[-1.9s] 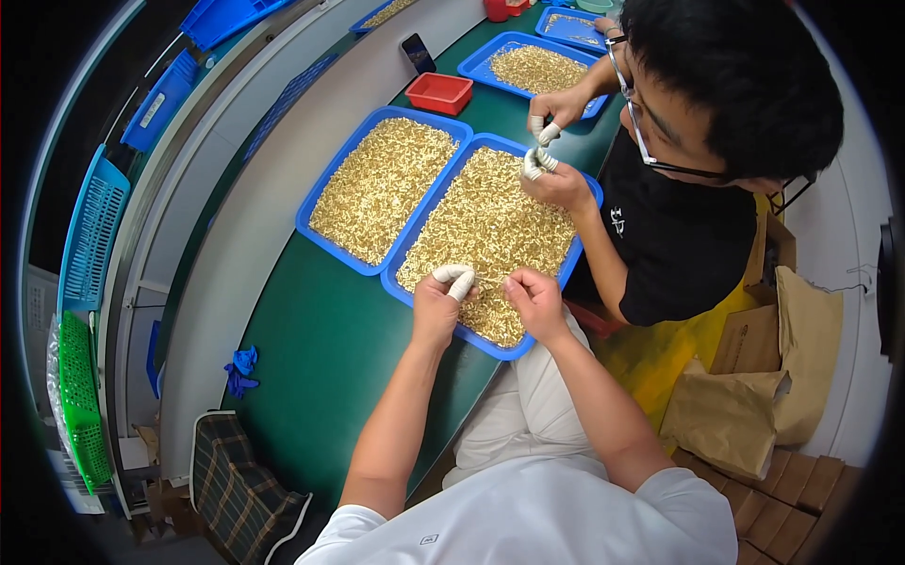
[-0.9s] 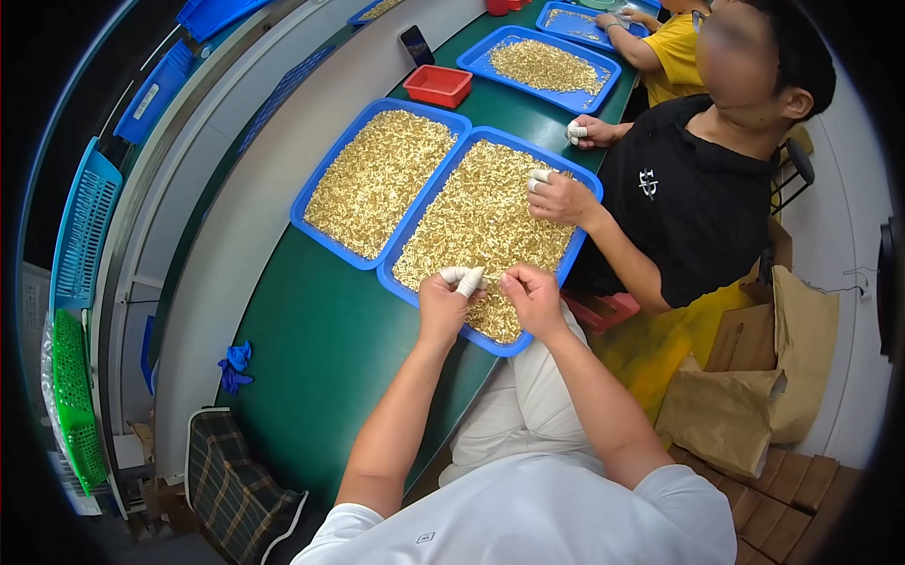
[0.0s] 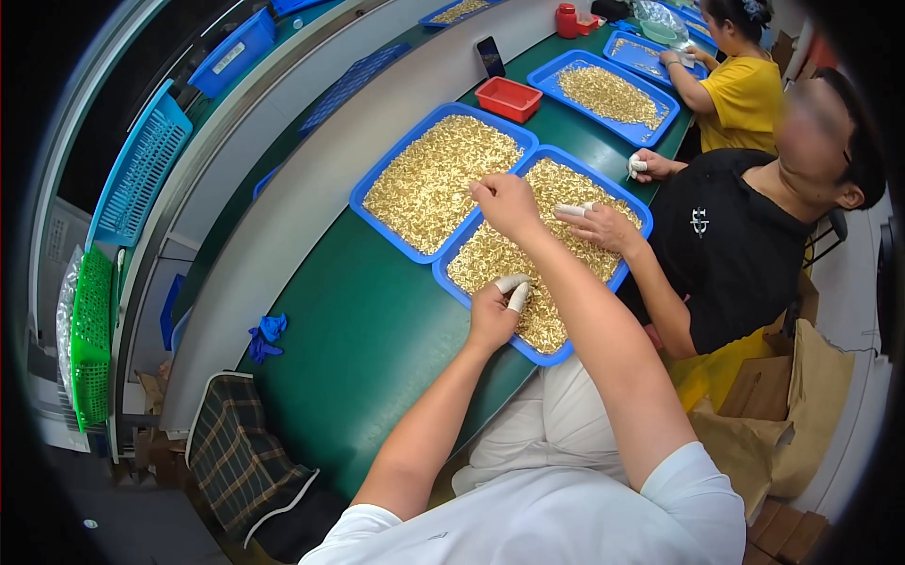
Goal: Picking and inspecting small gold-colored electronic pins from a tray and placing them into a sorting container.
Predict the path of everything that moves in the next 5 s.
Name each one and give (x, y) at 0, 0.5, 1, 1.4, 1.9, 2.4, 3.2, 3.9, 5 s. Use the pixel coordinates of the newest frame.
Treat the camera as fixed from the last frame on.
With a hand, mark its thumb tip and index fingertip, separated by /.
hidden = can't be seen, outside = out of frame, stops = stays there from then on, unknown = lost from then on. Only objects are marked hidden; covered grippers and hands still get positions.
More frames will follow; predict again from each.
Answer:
thin metal rod for threading gold pins: (462, 191) (546, 288) (539, 290) (533, 293) (531, 294) (529, 295) (540, 291) stops
left hand: (523, 285)/(526, 278) (539, 316)/(529, 283) (520, 291)/(520, 283) (516, 291)/(516, 282) (511, 294)/(514, 283) (512, 295)/(514, 288) (522, 297)/(522, 287) (521, 288)/(522, 278) (524, 285)/(525, 282)
right hand: (472, 185)/(477, 192) (560, 282)/(553, 293) (555, 289)/(549, 298) (546, 293)/(546, 301) (545, 293)/(546, 301) (542, 296)/(544, 302) (554, 289)/(550, 298) stops

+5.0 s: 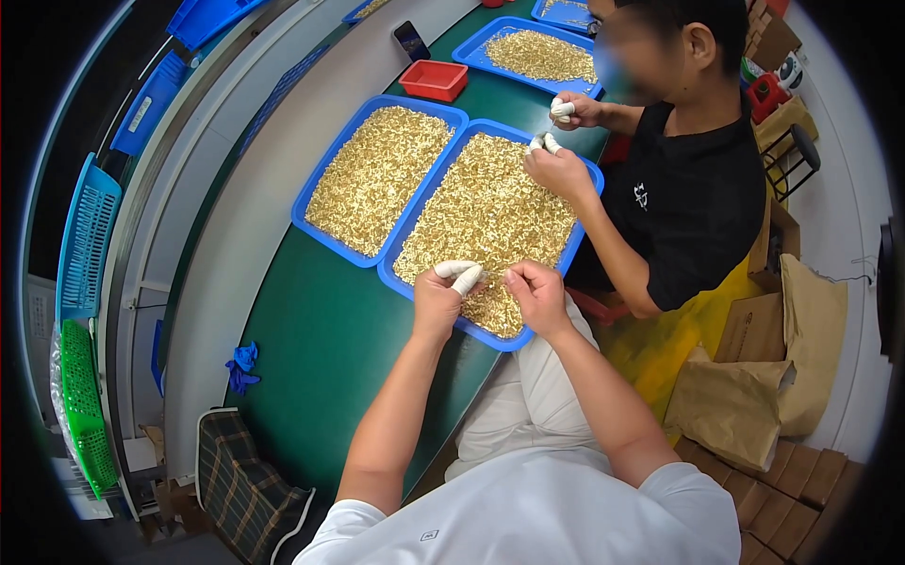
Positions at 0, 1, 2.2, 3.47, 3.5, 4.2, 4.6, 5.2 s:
thin metal rod for threading gold pins: (493, 271) (496, 270) (493, 276) (491, 273) (492, 273) (492, 277) (496, 279) (404, 184)
left hand: (477, 269)/(479, 265) (490, 294)/(481, 275) (476, 276)/(475, 270) (473, 274)/(471, 266) (474, 274)/(472, 267) (476, 271)/(476, 273) (481, 275)/(480, 276) (466, 264)/(473, 269)
right hand: (508, 272)/(508, 280) (512, 269)/(508, 278) (506, 275)/(508, 282) (506, 273)/(505, 283) (506, 273)/(505, 283) (505, 275)/(506, 282) (504, 275)/(506, 284) (421, 180)/(431, 187)

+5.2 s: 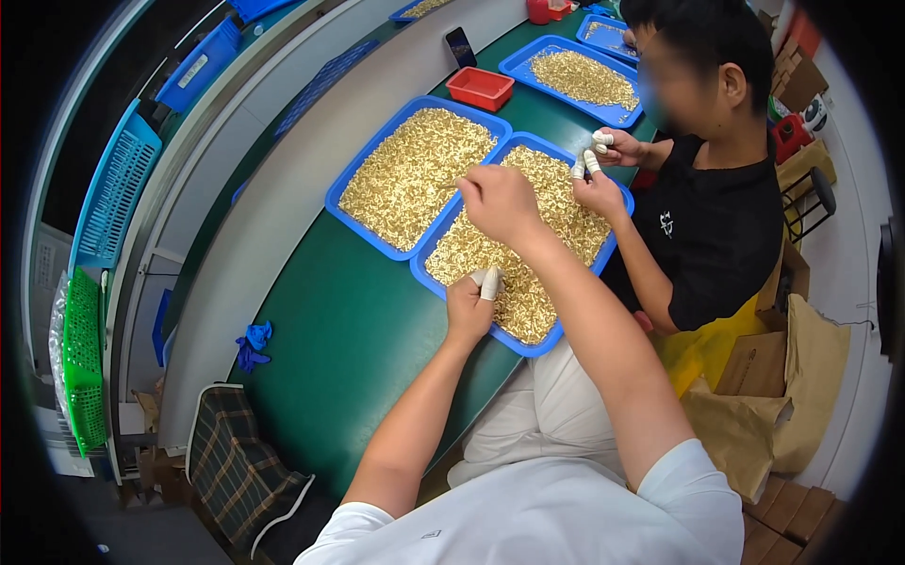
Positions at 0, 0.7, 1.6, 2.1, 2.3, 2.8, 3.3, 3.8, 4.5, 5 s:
thin metal rod for threading gold pins: (447, 184) (539, 272) (517, 277) (518, 279) (516, 279) stops
left hand: (495, 269)/(500, 276) (523, 292)/(521, 272) (491, 267)/(494, 268) (496, 271)/(499, 269) (496, 272)/(498, 269) (494, 277)/(495, 272) (502, 283)/(504, 272) (496, 279)/(497, 265) (503, 286)/(503, 271) (495, 280)/(493, 262)
right hand: (464, 182)/(472, 190) (551, 263)/(544, 277) (537, 276)/(533, 285) (534, 278)/(534, 287) stops

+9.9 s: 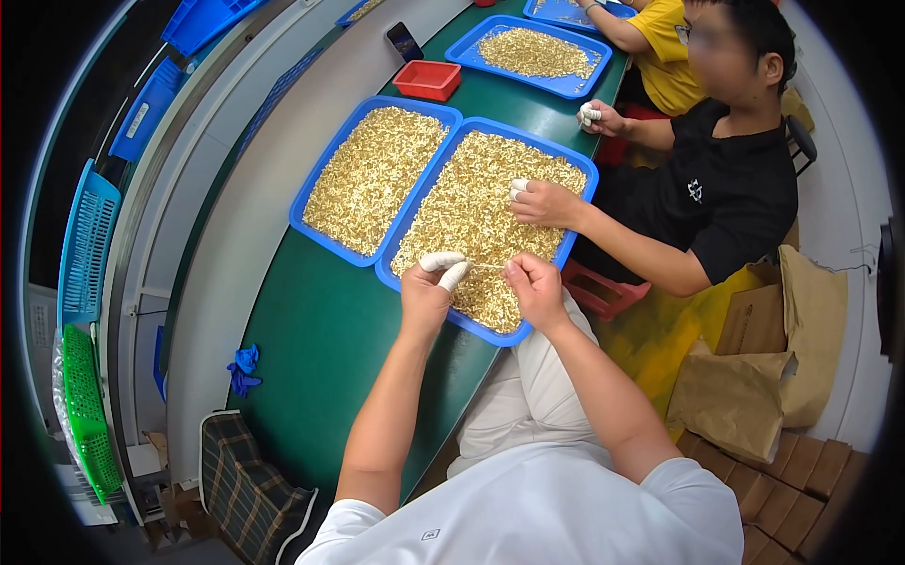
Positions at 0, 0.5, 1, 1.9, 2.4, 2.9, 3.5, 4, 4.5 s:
thin metal rod for threading gold pins: (488, 266) (493, 266) (499, 271) (403, 151) (511, 248) (511, 256) (495, 263) stops
left hand: (464, 265)/(462, 256) (475, 267)/(475, 260) (484, 268)/(483, 259) (485, 270)/(485, 261) (495, 264)/(496, 238) (482, 249)/(479, 242) (477, 267)/(476, 258) stops
right hand: (508, 262)/(505, 272) (508, 261)/(507, 272) (507, 263)/(507, 275) (409, 143)/(423, 149) (528, 235)/(522, 248) (528, 247)/(524, 260) (509, 257)/(510, 268) stops

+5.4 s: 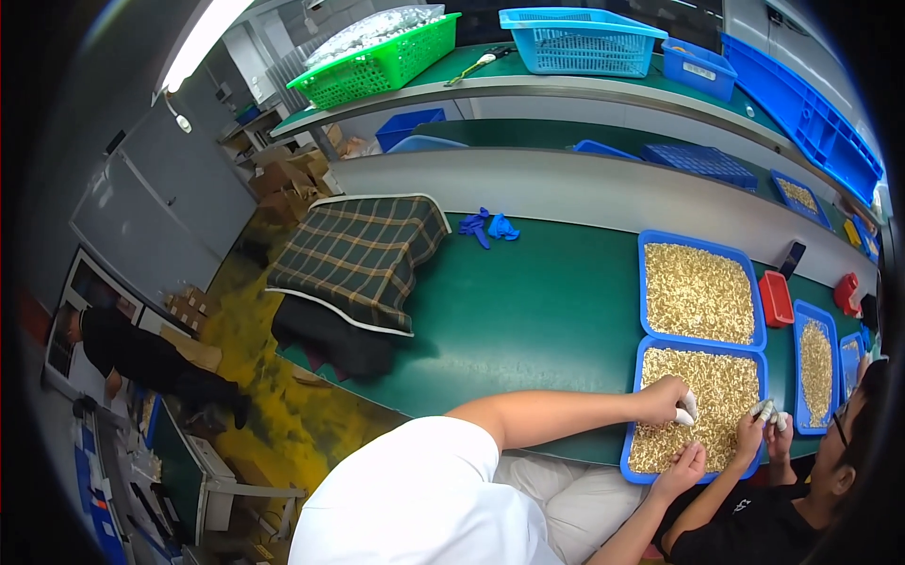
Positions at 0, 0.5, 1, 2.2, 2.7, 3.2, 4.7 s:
thin metal rod for threading gold pins: (684, 444) (688, 448) (680, 438) (674, 431) (672, 427) (673, 433) (675, 436)
left hand: (687, 422)/(690, 414) (693, 426)/(687, 427) (678, 422)/(688, 404) (676, 413)/(678, 413) (670, 412)/(670, 409) (681, 406)/(670, 422) (670, 431)/(676, 424)

